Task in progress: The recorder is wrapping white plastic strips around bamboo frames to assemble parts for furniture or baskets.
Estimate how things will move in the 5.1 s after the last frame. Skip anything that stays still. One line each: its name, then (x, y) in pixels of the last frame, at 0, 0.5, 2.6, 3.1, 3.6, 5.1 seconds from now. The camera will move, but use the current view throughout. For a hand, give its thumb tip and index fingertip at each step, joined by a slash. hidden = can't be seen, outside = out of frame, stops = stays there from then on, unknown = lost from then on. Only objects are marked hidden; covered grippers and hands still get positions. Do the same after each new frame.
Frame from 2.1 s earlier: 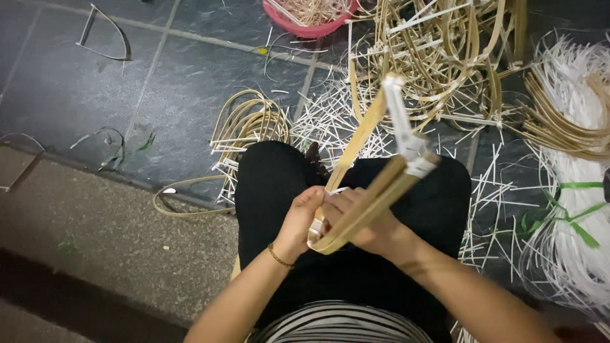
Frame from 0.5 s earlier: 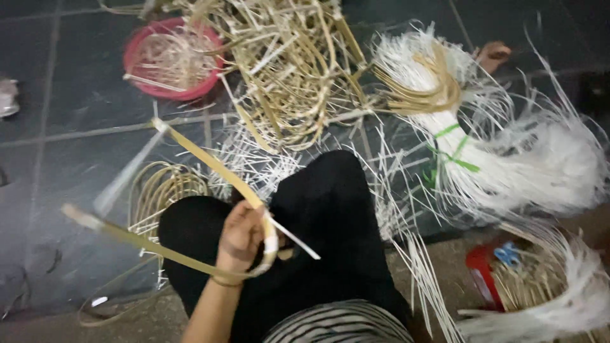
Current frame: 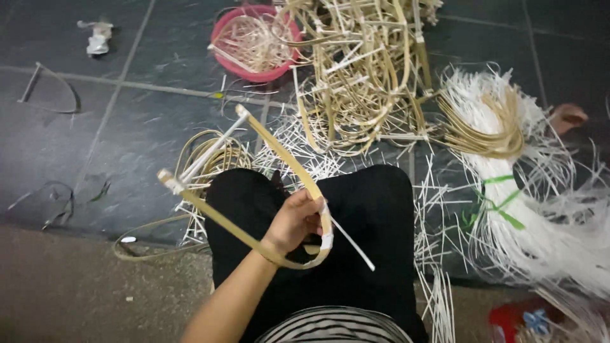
pair of bamboo arches with white crossbars: hidden hidden (211, 173) (197, 170) (216, 147) (287, 236)
large green-handled scissors: hidden (449, 308) hidden hidden hidden (426, 289)
left hand: (320, 200)/(321, 205) (325, 197)/(326, 203) (180, 198)/(177, 202) (225, 168)/(214, 164) (249, 211)/(245, 216) (309, 210)/(318, 203)

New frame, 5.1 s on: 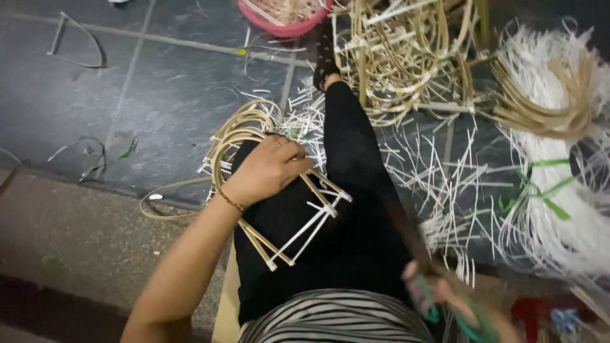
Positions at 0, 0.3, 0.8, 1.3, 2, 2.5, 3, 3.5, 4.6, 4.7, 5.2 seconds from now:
pair of bamboo arches with white crossbars: (274, 198) (261, 202) (260, 204) (247, 207) (255, 197) (320, 214) (315, 192) (309, 184) (310, 194) stops
large green-handled scissors: (421, 267) (377, 250) (376, 243) (366, 247) (406, 242) hidden hidden hidden hidden hidden hidden
left hand: (301, 173)/(311, 166) (285, 172)/(292, 163) (274, 172)/(280, 165) (270, 167)/(273, 166) (290, 159)/(291, 152) (360, 240)/(371, 220) (276, 208)/(259, 184) (273, 206)/(259, 189) (264, 216)/(258, 195) stops
right hand: (443, 279)/(415, 270) (392, 253)/(371, 266) (382, 248)/(372, 265) (379, 240)/(356, 271) (400, 261)/(404, 240) unknown

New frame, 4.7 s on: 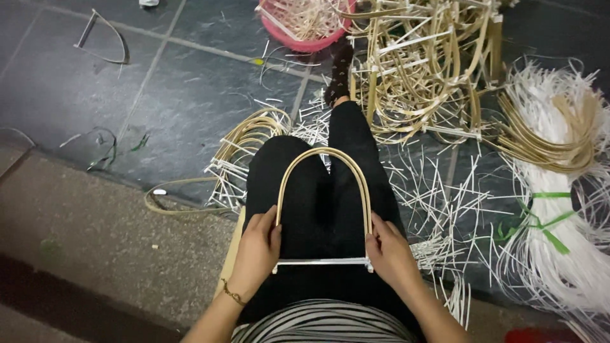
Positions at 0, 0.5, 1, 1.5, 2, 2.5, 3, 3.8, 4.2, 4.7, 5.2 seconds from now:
pair of bamboo arches with white crossbars: (323, 210) (321, 208) (321, 207) (320, 205) (317, 199) (328, 205) (353, 198) (360, 178) (354, 176) (362, 179) (359, 180)
left hand: (278, 227)/(274, 206) (277, 224)/(275, 206) (276, 226)/(274, 209) (275, 226)/(274, 209) (273, 223)/(273, 210) (283, 220)/(287, 213) (290, 211)/(294, 191) (313, 182)/(315, 171) (308, 186)/(310, 172) (324, 177)/(322, 157) (335, 178)/(340, 151)
right hand: (368, 236)/(371, 213) (367, 236)/(369, 212) (365, 235)/(365, 211) (364, 236)/(367, 208) (364, 239)/(364, 215) (369, 240)/(365, 219) (413, 253)/(409, 220) (400, 203)/(400, 183) (392, 208)/(390, 192) (398, 207)/(397, 189) (387, 180)/(397, 164)

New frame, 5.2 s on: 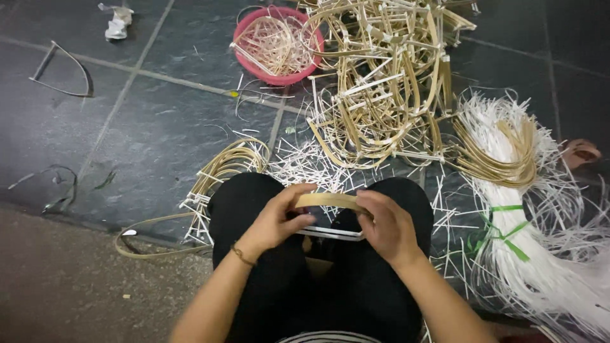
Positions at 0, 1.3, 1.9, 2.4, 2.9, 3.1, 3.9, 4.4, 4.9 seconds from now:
pair of bamboo arches with white crossbars: (330, 213) (340, 210) (337, 206) (329, 204) (347, 219) (351, 222) (333, 224) (331, 224) (329, 227)
white plastic strip: hidden hidden hidden outside (530, 323) (480, 254) (405, 252) (370, 284) (379, 262)
left hand: (306, 213)/(310, 185) (319, 200)/(330, 180) (308, 188)/(312, 178) (291, 188)/(294, 181) (320, 199)/(320, 188) (323, 209)/(325, 195) (312, 219)/(320, 200) (317, 224)/(320, 209) (319, 223)/(328, 206)
right hand: (356, 213)/(364, 198) (358, 203)/(366, 200) (469, 326)/(464, 319) outside (493, 323)/(493, 319) (451, 257)/(453, 246) (376, 247)/(365, 240) (330, 238)/(332, 243) (338, 238)/(338, 235)

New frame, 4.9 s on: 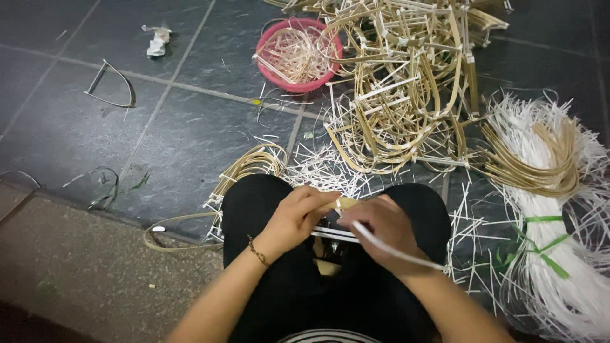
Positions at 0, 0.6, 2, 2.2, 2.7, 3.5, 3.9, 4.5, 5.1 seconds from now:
pair of bamboo arches with white crossbars: (338, 213) (344, 222) (339, 233) (337, 226) (329, 235) (328, 244) (324, 247) (324, 226) (336, 222)
white plastic strip: (386, 248) (350, 206) (378, 150) (343, 232) (372, 224) (307, 246) (322, 256) (338, 289) (407, 188)
left hand: (328, 210)/(337, 193) (324, 222)/(338, 206) (321, 240)/(338, 222) (327, 229)/(335, 213) (322, 249)/(330, 231) (326, 272)/(332, 254) (319, 262)/(324, 248) (331, 223)/(334, 211) (338, 229)/(341, 206)
right hand: (346, 224)/(346, 220) (350, 196)/(363, 206) (394, 137)/(402, 148) (352, 239)/(360, 239) (336, 205)/(340, 209) (328, 215)/(332, 221) (337, 280)/(345, 285) (337, 247)/(337, 243) (343, 180)/(348, 192)

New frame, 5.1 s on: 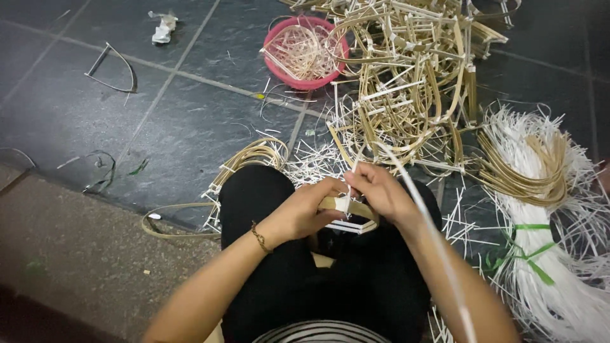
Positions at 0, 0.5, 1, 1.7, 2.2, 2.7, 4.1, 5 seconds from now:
white plastic strip: (410, 186) (338, 209) (391, 176) (343, 254) (310, 143) (342, 205) (345, 205) (372, 206)
left hand: (343, 219)/(347, 197) (337, 216)/(345, 203) (340, 228)/(344, 214) (341, 223)/(345, 211) (330, 223)/(328, 201) (336, 212)/(340, 200) (346, 213)/(352, 200) (355, 226)/(342, 202)
right hand: (348, 175)/(351, 187) (354, 226)/(354, 225) (352, 184)/(358, 195) (352, 249)/(345, 244) (326, 182)/(330, 190) (350, 206)/(358, 215) (358, 233)/(353, 226) (362, 202)/(355, 188)

